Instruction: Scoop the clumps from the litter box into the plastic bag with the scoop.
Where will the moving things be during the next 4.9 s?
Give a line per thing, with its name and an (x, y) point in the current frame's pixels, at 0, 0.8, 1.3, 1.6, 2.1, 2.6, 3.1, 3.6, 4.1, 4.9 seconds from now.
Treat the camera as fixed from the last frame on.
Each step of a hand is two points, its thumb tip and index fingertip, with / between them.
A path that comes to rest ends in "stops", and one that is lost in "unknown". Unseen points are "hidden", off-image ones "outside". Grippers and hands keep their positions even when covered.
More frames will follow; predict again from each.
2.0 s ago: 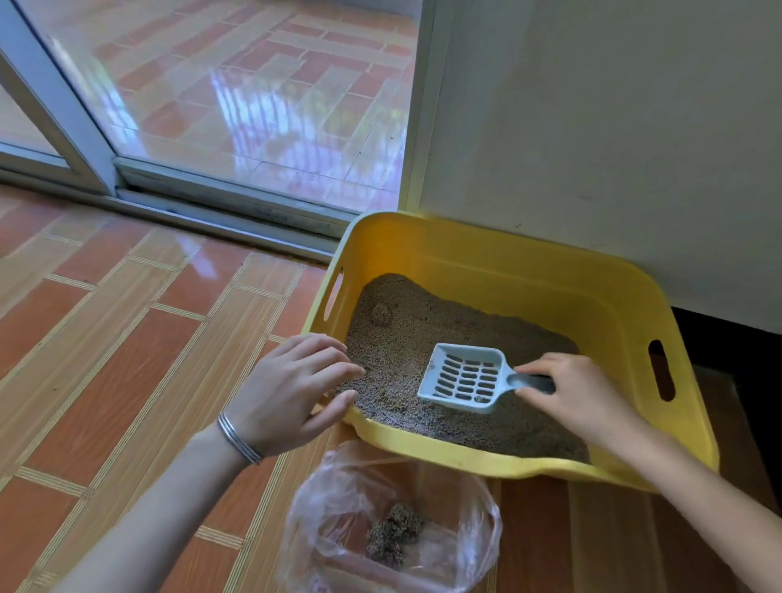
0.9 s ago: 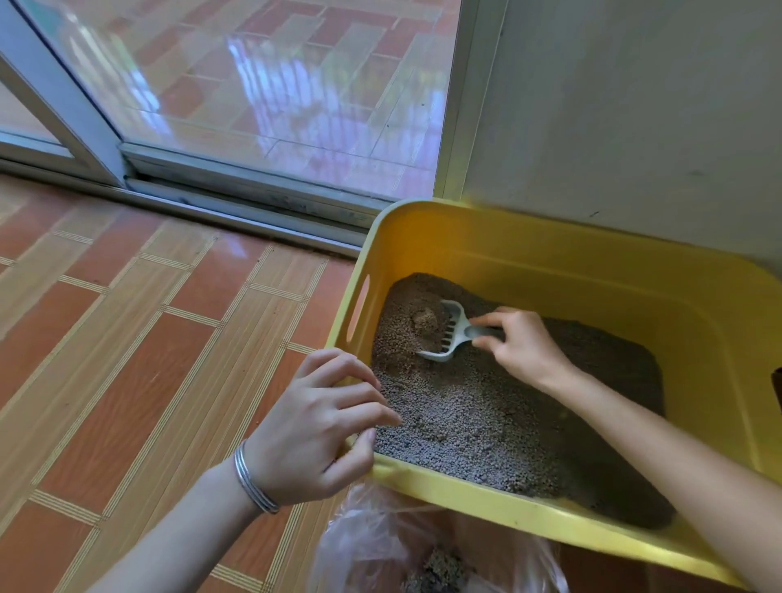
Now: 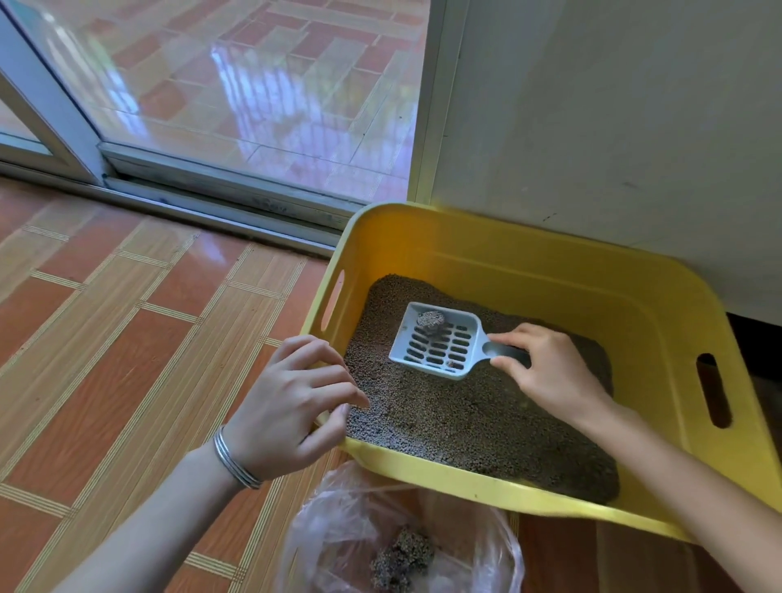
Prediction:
light blue slotted litter scoop: (445, 341) (482, 384) (451, 572) (439, 546) (452, 528) (556, 423) (624, 406) (619, 403) (605, 366) (587, 359)
round grey litter clump: (430, 323) (452, 365) (418, 538) (401, 552) (415, 589) (415, 589) (415, 589) (415, 589) (415, 589) hidden
left hand: (347, 399)/(365, 412) (348, 407)/(361, 413) (320, 572)/(336, 514) (311, 584)/(335, 518) (317, 554)/(341, 509) (367, 468)/(380, 433) (391, 435)/(379, 425) (395, 427)/(373, 426) (397, 423)/(375, 431) (391, 425)/(371, 434)
right hand: (489, 357)/(482, 332) (546, 412)/(535, 377) outside/(505, 565) (522, 565)/(495, 536) (539, 546)/(514, 521) (634, 459)/(617, 416) (679, 380)/(663, 380) (668, 376)/(663, 381) (654, 354)/(632, 341) (609, 317)/(614, 324)

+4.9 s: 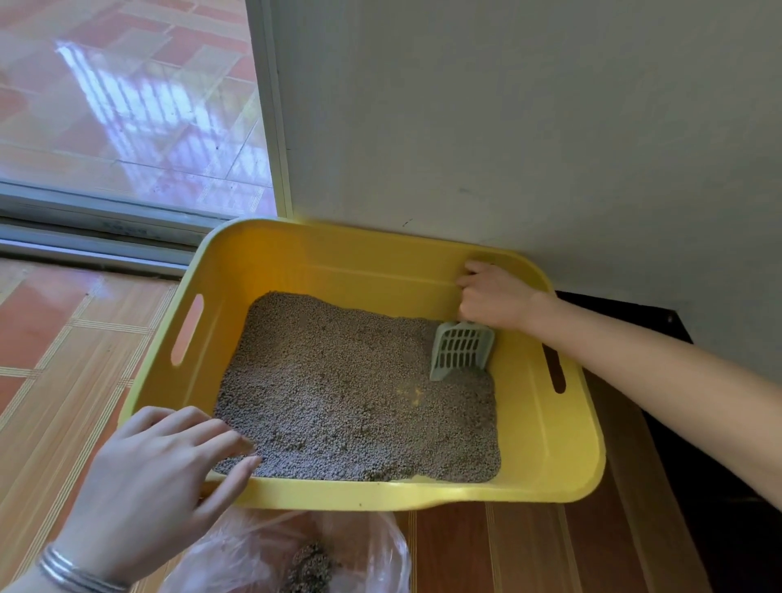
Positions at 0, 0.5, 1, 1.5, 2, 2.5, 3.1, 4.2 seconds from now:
light blue slotted litter scoop: (462, 348) (469, 374) (472, 387) (470, 417) (461, 417) (469, 387) (447, 420) (292, 421)
left hand: (254, 455)/(239, 467) (248, 458)/(237, 465) (255, 453)/(242, 467) (254, 448)/(239, 466) (257, 446)/(237, 469) (256, 448)/(238, 467) (255, 448)/(234, 467) (255, 448)/(225, 476)
right hand: (475, 309)/(480, 314) (482, 342)/(479, 351) (488, 361)/(482, 360) (488, 388)/(483, 384) (486, 398)/(482, 392) (481, 359)/(483, 363) (479, 406)/(474, 404) (309, 432)/(316, 419)

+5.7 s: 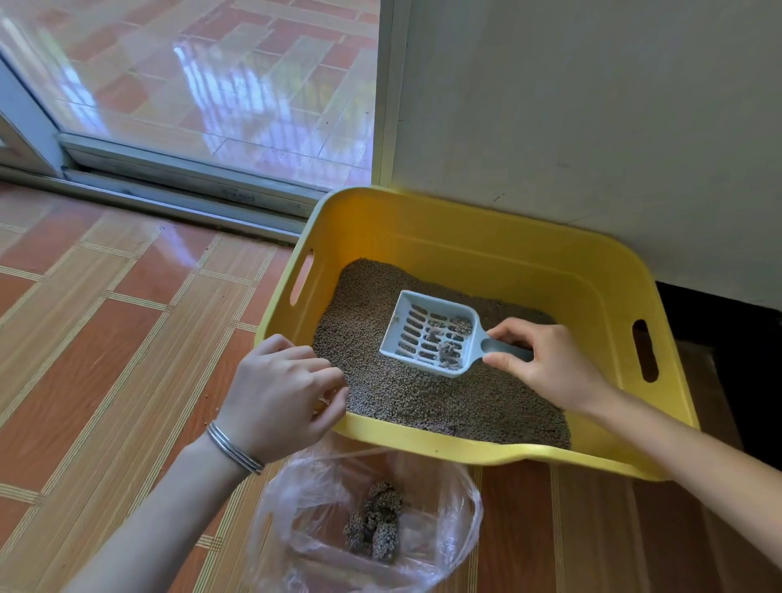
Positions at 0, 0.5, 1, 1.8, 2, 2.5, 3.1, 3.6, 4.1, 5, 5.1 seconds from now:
light blue slotted litter scoop: (440, 335) (448, 352) (420, 458) (396, 485) (412, 479) (507, 378) (420, 370) (420, 350) (443, 335) (496, 407) (476, 404)
left hand: (349, 381)/(327, 396) (350, 385)/(327, 399) (287, 470)/(300, 439) (284, 479)/(304, 442) (289, 473)/(305, 432) (338, 375)/(331, 367) (335, 372)/(333, 378) (332, 372)/(331, 379) (330, 370)/(326, 382) (331, 379)/(322, 379) (330, 379)/(321, 379)
right hand: (482, 358)/(482, 348) (496, 376)/(494, 366) (485, 491)/(478, 465) (471, 498)/(448, 480) (478, 498)/(463, 480) (544, 385)/(542, 367) (430, 382)/(432, 370) (454, 370)/(449, 354) (487, 363)/(485, 341) (529, 413)/(519, 390) (502, 410)/(494, 397)

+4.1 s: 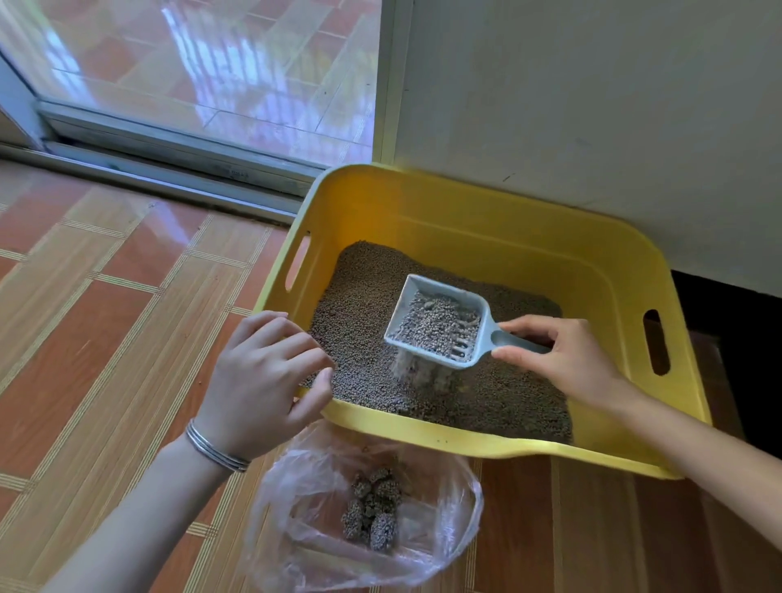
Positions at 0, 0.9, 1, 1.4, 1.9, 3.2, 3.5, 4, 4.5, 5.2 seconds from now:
light blue slotted litter scoop: (447, 324) (498, 397) (478, 394) (383, 369) (370, 340) (443, 339) (465, 338) (531, 327) (446, 290) (402, 282)
left hand: (328, 360)/(324, 372) (329, 370)/(320, 368) (327, 370)/(319, 369) (325, 367)/(319, 376) (324, 368)/(306, 385) (353, 359)/(321, 369) (350, 355)/(322, 368) (348, 303)/(331, 308) (342, 311)/(344, 317) (334, 330)/(344, 322)
right hand: (492, 354)/(491, 332) (533, 404)/(523, 380) (505, 401)/(497, 387) (393, 373)/(395, 362) (397, 353)/(395, 330) (499, 365)/(487, 331) (511, 359)/(504, 333) (557, 327)/(561, 322) (457, 293)/(458, 285) (403, 287)/(405, 275)

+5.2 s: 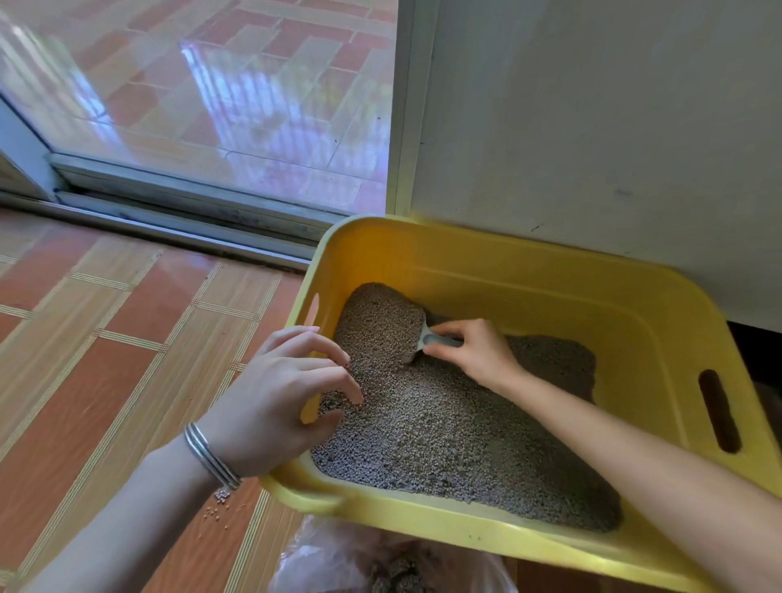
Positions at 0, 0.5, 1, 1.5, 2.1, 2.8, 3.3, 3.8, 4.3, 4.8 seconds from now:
light blue slotted litter scoop: (420, 336) (434, 335) (466, 368) (468, 389) (468, 418) (468, 459) outside outside outside (660, 520)
left hand: (346, 415)/(358, 403) (356, 408)/(357, 404) (359, 409)/(357, 405) (353, 405)/(351, 411) (344, 426)/(345, 435) (342, 431)/(338, 442) (304, 548)/(326, 494) outside/(326, 583) outside/(312, 579) outside/(431, 549)
right hand: (421, 344)/(423, 328) (470, 355)/(466, 329) (510, 393)/(504, 359) (519, 411)/(512, 378) (524, 437)/(513, 396) (531, 480)/(516, 436) outside/(510, 587) outside/(483, 588) outside/(489, 591) (720, 558)/(721, 513)

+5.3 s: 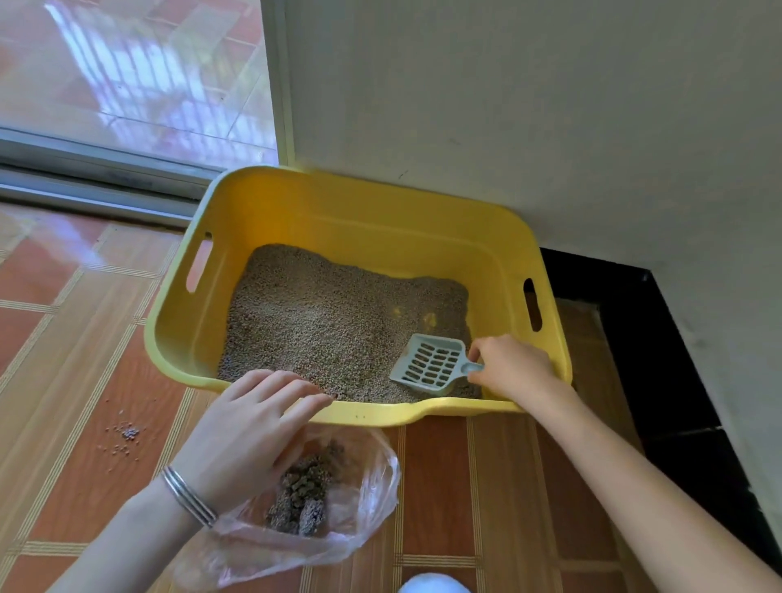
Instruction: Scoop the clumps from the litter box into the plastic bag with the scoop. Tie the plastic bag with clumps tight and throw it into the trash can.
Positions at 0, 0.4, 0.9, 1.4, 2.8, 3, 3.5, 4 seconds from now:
light blue slotted litter scoop: (437, 364) (434, 366) (410, 383) stops
translucent pink plastic bag: (302, 501) (302, 501) (302, 501) (293, 486) (277, 445) (264, 453) (281, 474) (290, 473)
left hand: (303, 429)/(319, 404) (298, 436)/(309, 415) (196, 510)/(209, 479) (180, 508)/(196, 474) (185, 454)/(155, 355) (201, 498)/(192, 380) (187, 413)/(212, 450) (265, 413)/(282, 403)
right hand: (467, 367)/(469, 353) (467, 358)/(464, 343) (385, 480)/(372, 468) (367, 485)/(358, 485) (340, 437)/(343, 353) (313, 460)/(304, 360) (327, 406)/(327, 419) (286, 436)/(289, 425)

